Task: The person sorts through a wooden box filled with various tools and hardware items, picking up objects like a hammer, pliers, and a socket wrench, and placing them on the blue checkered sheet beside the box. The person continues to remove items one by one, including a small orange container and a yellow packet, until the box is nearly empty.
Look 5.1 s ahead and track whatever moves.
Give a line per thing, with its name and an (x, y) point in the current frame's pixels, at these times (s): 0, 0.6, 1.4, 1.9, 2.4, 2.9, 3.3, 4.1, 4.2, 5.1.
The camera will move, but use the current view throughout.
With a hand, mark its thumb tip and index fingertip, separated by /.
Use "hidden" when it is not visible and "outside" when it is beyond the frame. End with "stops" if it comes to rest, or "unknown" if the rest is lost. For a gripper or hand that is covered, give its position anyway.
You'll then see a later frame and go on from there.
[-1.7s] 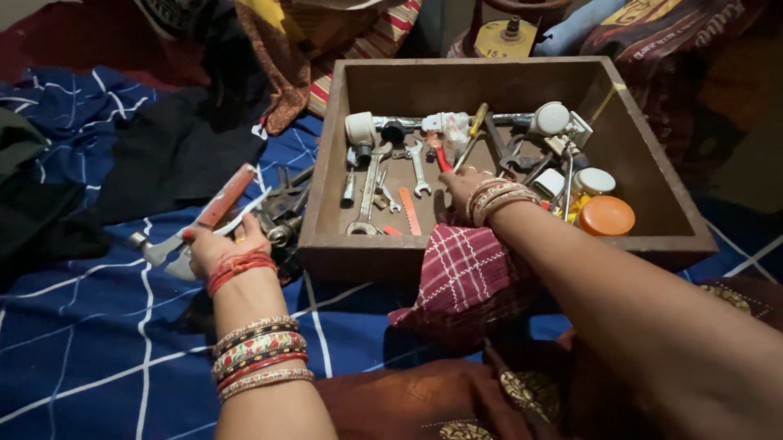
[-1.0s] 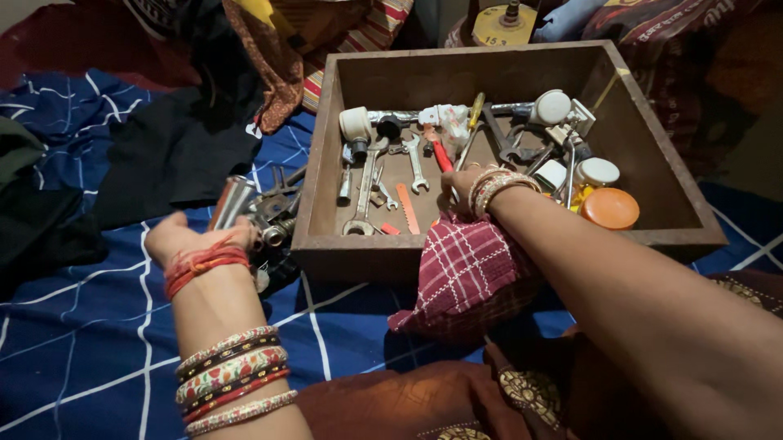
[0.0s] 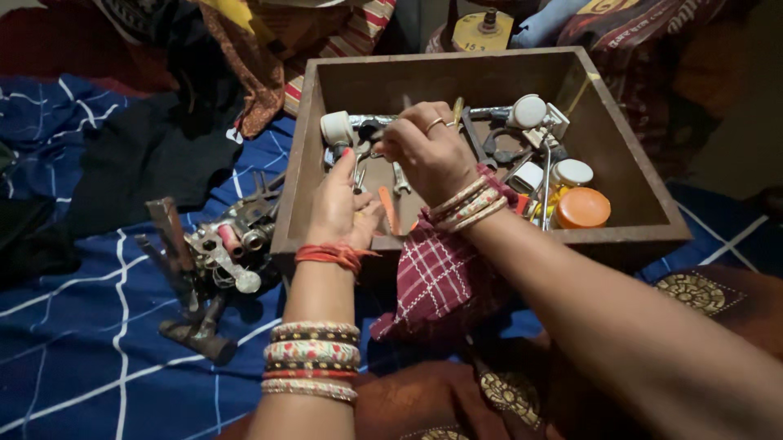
flat metal tool bunch: (391, 141) (201, 157) (224, 233) (237, 277) stops
maroon checkered cloth: (438, 271) (437, 263) (443, 265) (434, 257) (435, 273) (429, 272) (441, 301) (474, 324) (477, 314) (441, 321)
bunch of green screwdriver and yellow wire: hidden hidden hidden hidden hidden hidden hidden hidden (499, 226) (454, 222)
left hand: (348, 153)/(364, 166) (224, 146)/(229, 146) (229, 199)/(195, 198) (406, 154)/(404, 147) (412, 192)/(404, 179) (393, 194)/(390, 176) (436, 206)/(432, 184) (517, 218)/(509, 214) (499, 194)/(491, 194) (407, 153)/(401, 155)
right hand: (382, 143)/(392, 136) (333, 162)/(336, 148) (429, 193)/(454, 198) (429, 109)/(425, 131) (395, 166)/(411, 161) (401, 175)/(416, 189) (488, 188)/(509, 147) (526, 225)/(527, 193) (518, 224)/(519, 194) (467, 239)/(452, 200)

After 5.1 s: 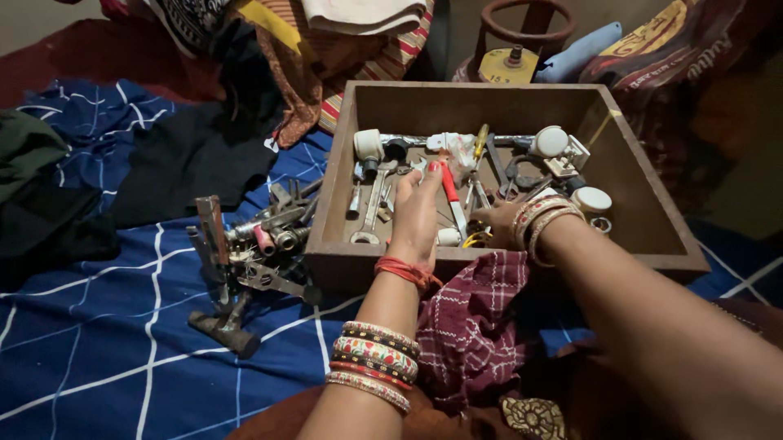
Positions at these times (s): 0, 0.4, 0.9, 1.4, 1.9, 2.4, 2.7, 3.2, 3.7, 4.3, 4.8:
bunch of green screwdriver and yellow wire: (477, 236) (470, 230) (470, 223) (416, 124) (243, 186) (262, 230) (260, 221) (283, 294) stops
left hand: (433, 168)/(426, 171) (435, 176)/(432, 176) (426, 178)/(425, 178) (405, 136)/(405, 149) (231, 167)/(260, 148) (248, 229)/(262, 217) (237, 226)/(243, 230) (341, 157)/(299, 140) (424, 222)/(409, 200) (422, 237)/(407, 255) (436, 250)/(423, 273)
right hand: (487, 255)/(472, 217) (483, 246)/(469, 208) (477, 228)/(469, 198) (402, 138)/(417, 109) (271, 211)/(246, 174) (288, 254)/(257, 224) (295, 243)/(263, 223) (436, 167)/(434, 151) (458, 218)/(476, 215) (465, 235)/(453, 234) (481, 237)/(463, 239)

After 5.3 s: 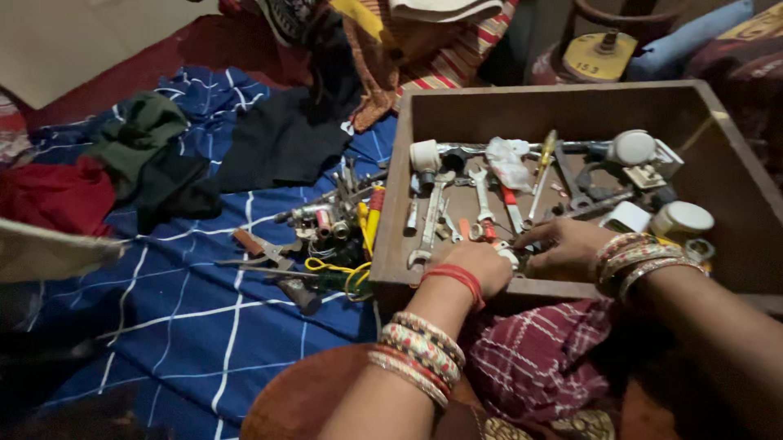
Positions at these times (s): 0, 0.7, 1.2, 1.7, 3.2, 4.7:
small jar with orange lid: hidden (447, 182) (436, 161) (352, 197) (307, 165) (307, 165)
red-handled tool: (510, 202) hidden hidden hidden (426, 100) (264, 220)
left hand: (496, 259)/(488, 272) (445, 160)/(443, 164) (425, 136)/(425, 132) (364, 181)/(321, 161) (443, 144)/(461, 149) (306, 161)/(312, 170)
right hand: (528, 265)/(519, 249) (474, 153)/(455, 150) (473, 201)/(486, 174) (456, 242)/(460, 209) (442, 191)/(445, 158) (450, 274)/(432, 232)

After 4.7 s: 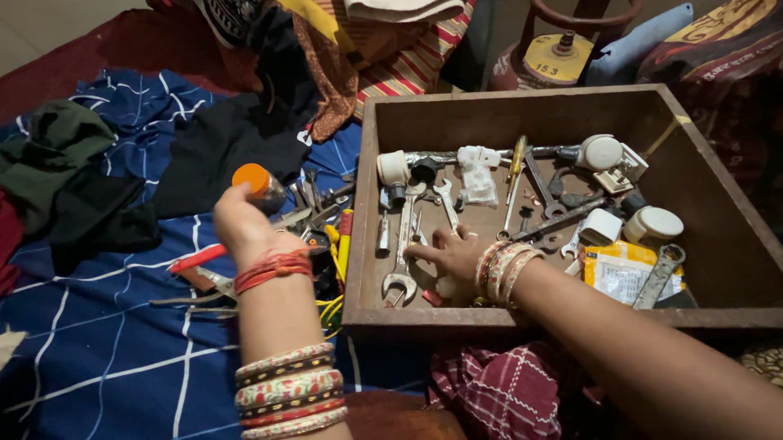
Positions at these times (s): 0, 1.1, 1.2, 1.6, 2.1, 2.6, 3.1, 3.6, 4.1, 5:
red-handled tool: (206, 257) (220, 240) stops
large silver open-end spanner: (405, 242) (405, 242) (405, 242) (405, 242) (405, 242) (405, 242) (412, 233) (420, 224) (376, 169) (329, 197)
orange saw blade piece: hidden hidden hidden (408, 181) (371, 199) (337, 216) (305, 231) (305, 231) (305, 231) hidden
white and red plug fitting: hidden hidden hidden hidden (303, 202) (302, 194) (294, 179) stops
left hand: (256, 179)/(264, 187) (441, 182)/(449, 193) (446, 189)/(444, 198) (425, 162)/(439, 172) (289, 189)/(298, 198) (290, 181)/(270, 187) (377, 167)/(339, 162) (410, 167)/(387, 163) (394, 175)/(404, 182) (301, 212)/(289, 212)
right hand: (425, 299)/(403, 252) (446, 188)/(448, 174) (450, 190)/(453, 173) (444, 213)/(432, 140) (436, 284)/(420, 236) (429, 264)/(399, 236) (423, 285)/(396, 262) (433, 206)/(413, 184) (394, 226)/(386, 204) (551, 212)/(594, 185)

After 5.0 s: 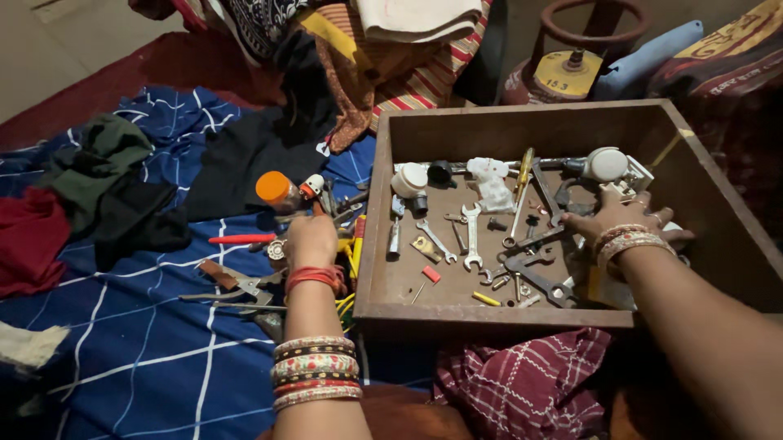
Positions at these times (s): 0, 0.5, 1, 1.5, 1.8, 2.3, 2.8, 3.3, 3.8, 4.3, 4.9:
white charger block: hidden hidden (566, 232) (562, 225) (547, 207) (484, 181) (349, 244) hidden hidden hidden (288, 262)
long dark metal tongs: (538, 238) (554, 234) (551, 224) (542, 221) (522, 197) (418, 180) (277, 270) hidden hidden hidden (238, 271)
large silver open-end spanner: (345, 199) (325, 211) (325, 211) (325, 211) (325, 211) (325, 211) hidden hidden hidden hidden hidden
left hand: (318, 213)/(307, 213) (451, 223)/(429, 198) (472, 290)/(453, 255) (483, 255)/(455, 219) (477, 201)/(444, 187) (449, 163)/(458, 181) (348, 226)/(362, 219) (319, 217)/(342, 202) (302, 220)/(316, 194) (256, 219)/(240, 227) (422, 214)/(397, 179)
right hand: (562, 218)/(605, 193) (553, 233)/(594, 200) (543, 266)/(558, 213) (541, 251)/(550, 211) (525, 232)/(537, 196) (461, 209)/(485, 149) (350, 258)/(351, 196) (324, 261)/(302, 218) (298, 243)/(274, 211) (261, 228)/(243, 182) (433, 192)/(435, 171)

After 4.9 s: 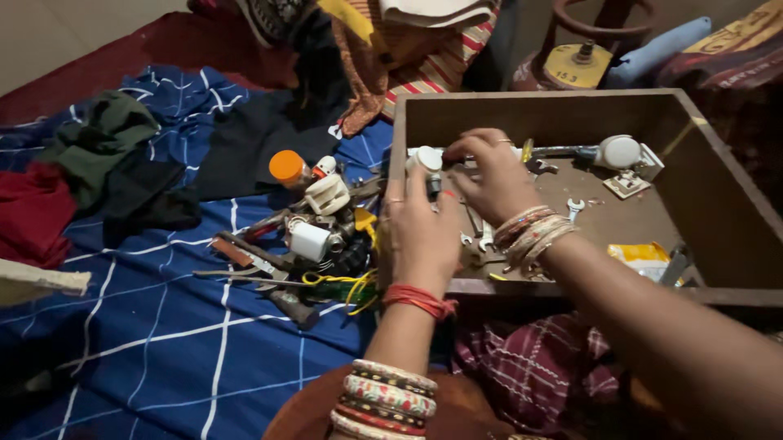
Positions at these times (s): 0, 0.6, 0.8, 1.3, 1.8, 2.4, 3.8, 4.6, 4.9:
yellow and white packet: (639, 259) (605, 265) (609, 267) (554, 264) (541, 206) (521, 190) stops
flat steel ring wrench: (674, 268) hidden hidden hidden hidden (519, 194) (316, 208) (332, 220) (332, 220)
dark open-end spanner: hidden hidden hidden hidden hidden hidden (481, 267) (489, 201) (492, 171)
left hand: (445, 195)/(419, 162) (505, 279)/(483, 258) (500, 281)/(495, 255) (520, 280)/(498, 248) (551, 247)/(512, 188) (531, 227)/(501, 182) (304, 195)/(311, 195) (413, 151)/(347, 138) (511, 189)/(488, 184)
right hand: (453, 176)/(455, 156) (607, 268)/(623, 245) (613, 288)/(622, 249) (563, 294)/(547, 246) (534, 227)/(542, 196) (525, 191)/(542, 156) (500, 284)/(504, 259) (493, 239)/(496, 234) (510, 197)/(512, 187)

